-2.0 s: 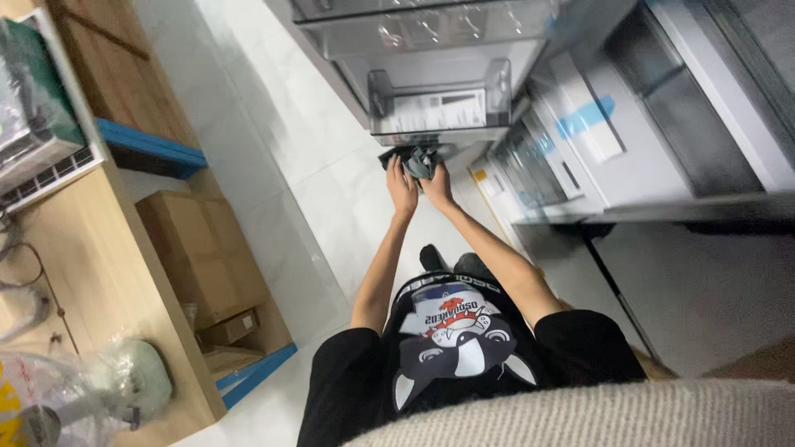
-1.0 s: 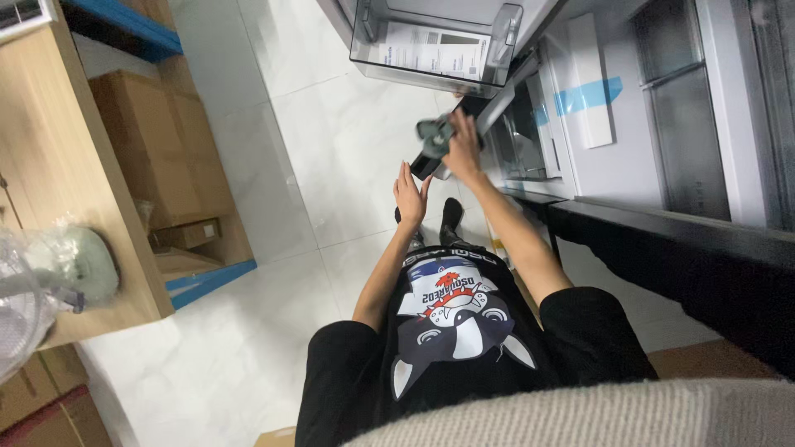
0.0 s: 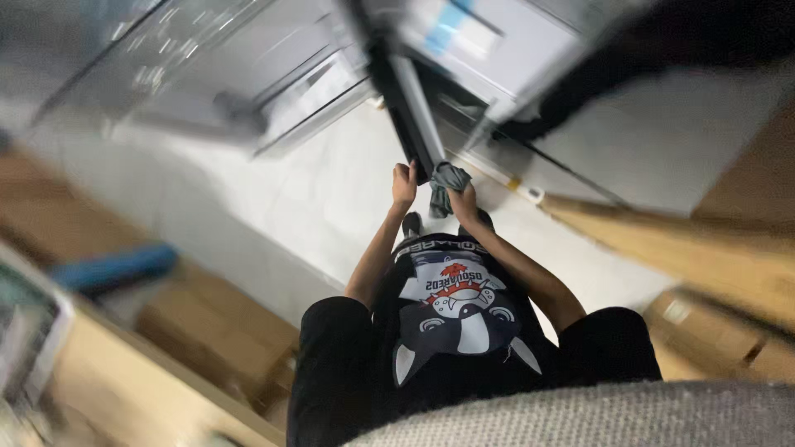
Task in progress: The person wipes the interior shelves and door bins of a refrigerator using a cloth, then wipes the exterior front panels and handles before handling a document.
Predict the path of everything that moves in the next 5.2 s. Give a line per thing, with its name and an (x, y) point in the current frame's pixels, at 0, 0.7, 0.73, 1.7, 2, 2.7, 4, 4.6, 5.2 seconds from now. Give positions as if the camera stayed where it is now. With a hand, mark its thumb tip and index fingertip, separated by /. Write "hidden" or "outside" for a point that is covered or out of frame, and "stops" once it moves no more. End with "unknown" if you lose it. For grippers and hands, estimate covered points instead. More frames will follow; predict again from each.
grey-green cloth: (446, 186) (438, 186) (437, 184) (484, 115) (468, 130) (322, 176) (214, 195) (420, 209) (465, 121)
black lower fridge door: (407, 114) (417, 102) (417, 101) (434, 90) (434, 94) (431, 110) stops
glossy black upper fridge door with poster: (211, 68) (211, 68) (211, 68) (211, 68) (211, 68) (211, 68) (205, 55) (413, 40) outside
left hand: (415, 159)/(409, 168) (445, 152)/(440, 166) (447, 150)/(443, 164) (475, 90)/(483, 102) (469, 99)/(469, 116) (257, 189)/(272, 190) (144, 152)/(144, 129) (389, 211)/(361, 184) (445, 69)/(433, 64)
right hand: (443, 178)/(447, 171) (445, 165)/(452, 171) (446, 164)/(453, 169) (489, 113)/(490, 115) (477, 117)/(475, 125) (318, 166)/(322, 157) (212, 187)/(216, 169) (426, 197)/(429, 184) (483, 104)/(489, 104)

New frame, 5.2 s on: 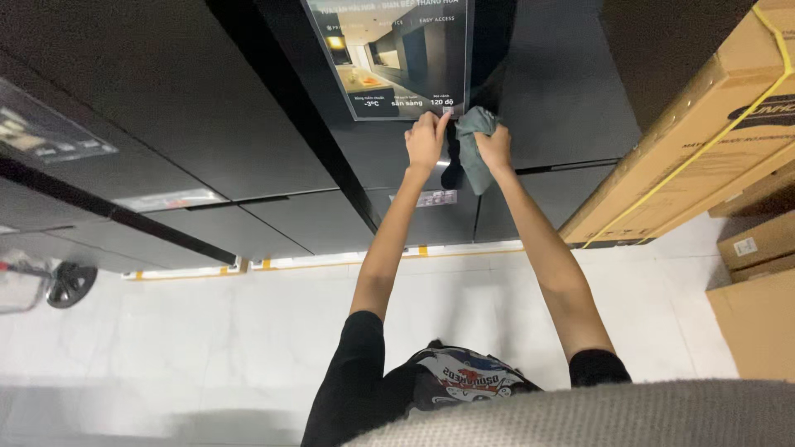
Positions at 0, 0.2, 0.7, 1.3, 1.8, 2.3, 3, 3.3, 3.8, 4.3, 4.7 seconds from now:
grey-green cloth: (475, 145) (471, 133) (469, 120) (483, 113) (434, 154) (285, 275) (220, 301) (194, 233) (262, 73) outside (223, 155)
glossy black upper fridge door with poster: (397, 81) (396, 69) (396, 61) (392, 70) (195, 59) stops
left hand: (448, 116)/(438, 124) (449, 116)/(436, 119) (451, 106)/(437, 104) (441, 125)/(430, 109) (415, 154)/(405, 136) (263, 298)/(246, 295) (213, 314)/(196, 308) (188, 246)/(173, 234) (171, 135)/(156, 116) (164, 114)/(145, 105) (137, 120)/(119, 109)
right hand: (479, 126)/(481, 128) (479, 116)/(481, 118) (474, 96)/(473, 100) (487, 94)/(488, 97) (429, 142)/(427, 142) (276, 263)/(272, 259) (207, 296)/(204, 293) (185, 235)/(184, 231) (255, 91)/(277, 81) (98, 21)/outside (206, 171)/(189, 151)

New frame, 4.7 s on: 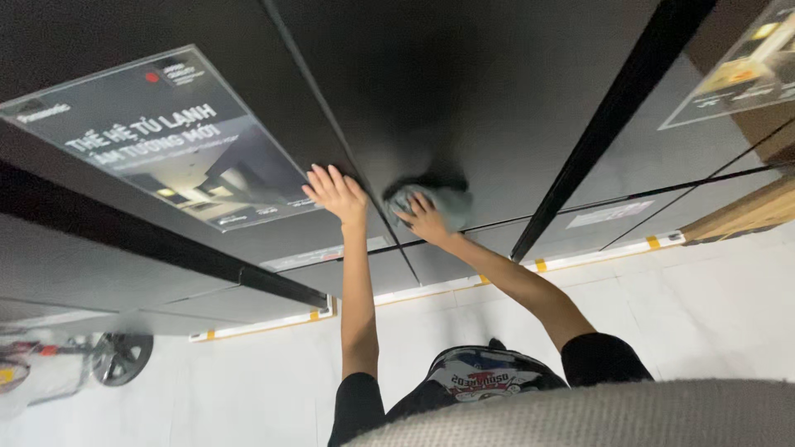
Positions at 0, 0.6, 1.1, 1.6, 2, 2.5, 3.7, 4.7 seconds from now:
grey-green cloth: (431, 205) (384, 90) (386, 125) (443, 241) (543, 156) hidden (557, 22) (310, 45)
left hand: (345, 176)/(330, 165) (343, 177)/(329, 165) (339, 185)/(328, 177) (343, 188)/(336, 182) (340, 186)/(334, 178) (416, 170)/(412, 157) (414, 171)/(413, 160) (313, 136)/(282, 121)
right hand: (404, 226)/(390, 205) (356, 137)/(350, 92) (359, 164)/(333, 133) (428, 239)/(406, 238) (511, 177)/(522, 146) unknown

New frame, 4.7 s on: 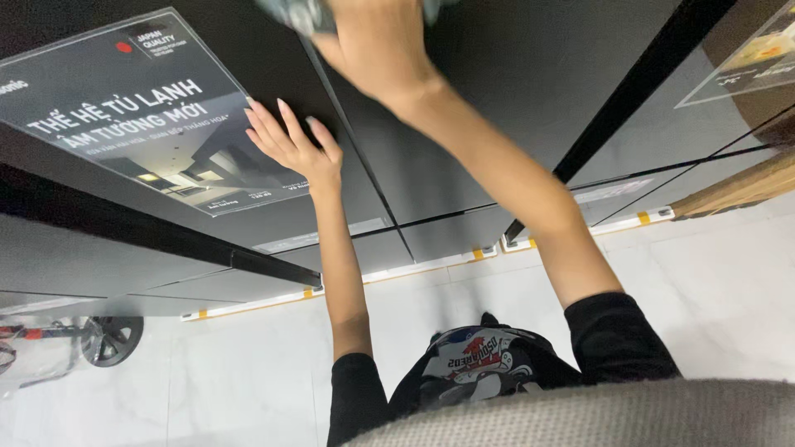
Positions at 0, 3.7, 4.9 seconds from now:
grey-green cloth: (311, 12) (419, 145) outside
left hand: (314, 117)/(280, 101) (296, 138)/(283, 120) (296, 138)/(283, 119)
right hand: (349, 45)/outside (382, 169)/(371, 144) outside

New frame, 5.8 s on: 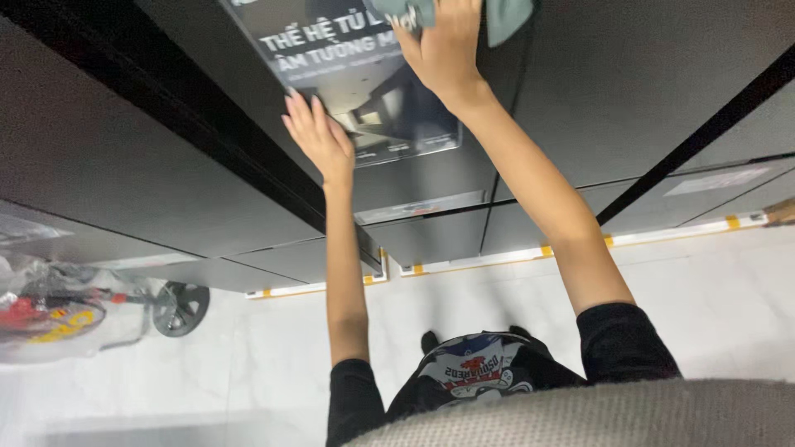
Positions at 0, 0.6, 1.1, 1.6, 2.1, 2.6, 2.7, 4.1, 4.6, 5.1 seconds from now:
grey-green cloth: (539, 79) (413, 131) (195, 3) (396, 193) (496, 158) (472, 190) (468, 173) (465, 206) (458, 200) (464, 259)
matte dark upper fridge door with Panasonic poster: (366, 81) (366, 81) (366, 81) (366, 81) (366, 81) (366, 81) (366, 81) (357, 103) (349, 89) (345, 122)
left hand: (326, 118)/(313, 97) (328, 143)/(322, 127) (275, 139)/(260, 117) (297, 144)/(280, 137) (327, 144)/(313, 129) (330, 147)/(317, 133) (332, 149)/(315, 133) (404, 200)/(430, 190) (400, 204)/(423, 197) (401, 230)/(427, 222)

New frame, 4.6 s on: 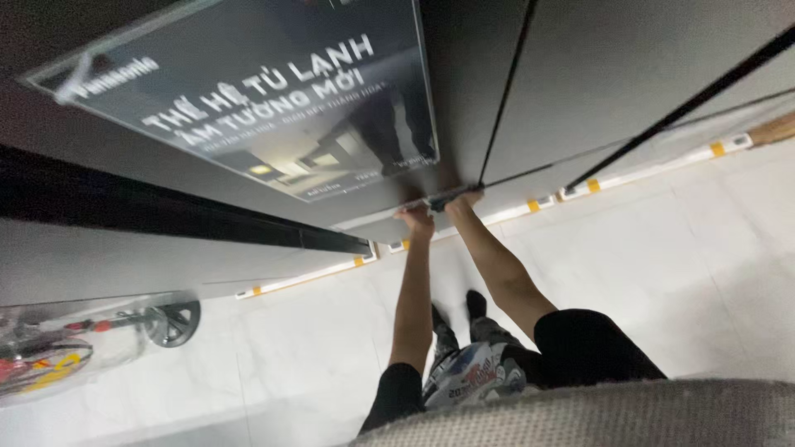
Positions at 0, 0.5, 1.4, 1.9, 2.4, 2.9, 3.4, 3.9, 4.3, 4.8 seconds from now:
grey-green cloth: (447, 200) (463, 268) (434, 310) (365, 361) (316, 281) (278, 348) (309, 259) (328, 318) (298, 282) (328, 297)
matte dark upper fridge door with Panasonic poster: (298, 112) (303, 174) outside outside outside (213, 417) (306, 350) (332, 337) (342, 353) (366, 329)
left hand: (384, 209)/(408, 194) (390, 240)/(416, 223) (354, 407)/(352, 384) outside outside outside (286, 427)/(276, 417) (319, 422)/(296, 420) (319, 427)/(294, 420) (321, 424)/(300, 414)
right hand: (461, 160)/(436, 148) (475, 236)/(455, 224) (441, 313)/(436, 297) (370, 350)/(358, 343) (293, 326)/(278, 302) (298, 424)/(247, 406) (313, 307)/(285, 272) (354, 360)/(326, 368) (324, 342)/(276, 316) (352, 316)/(325, 331)

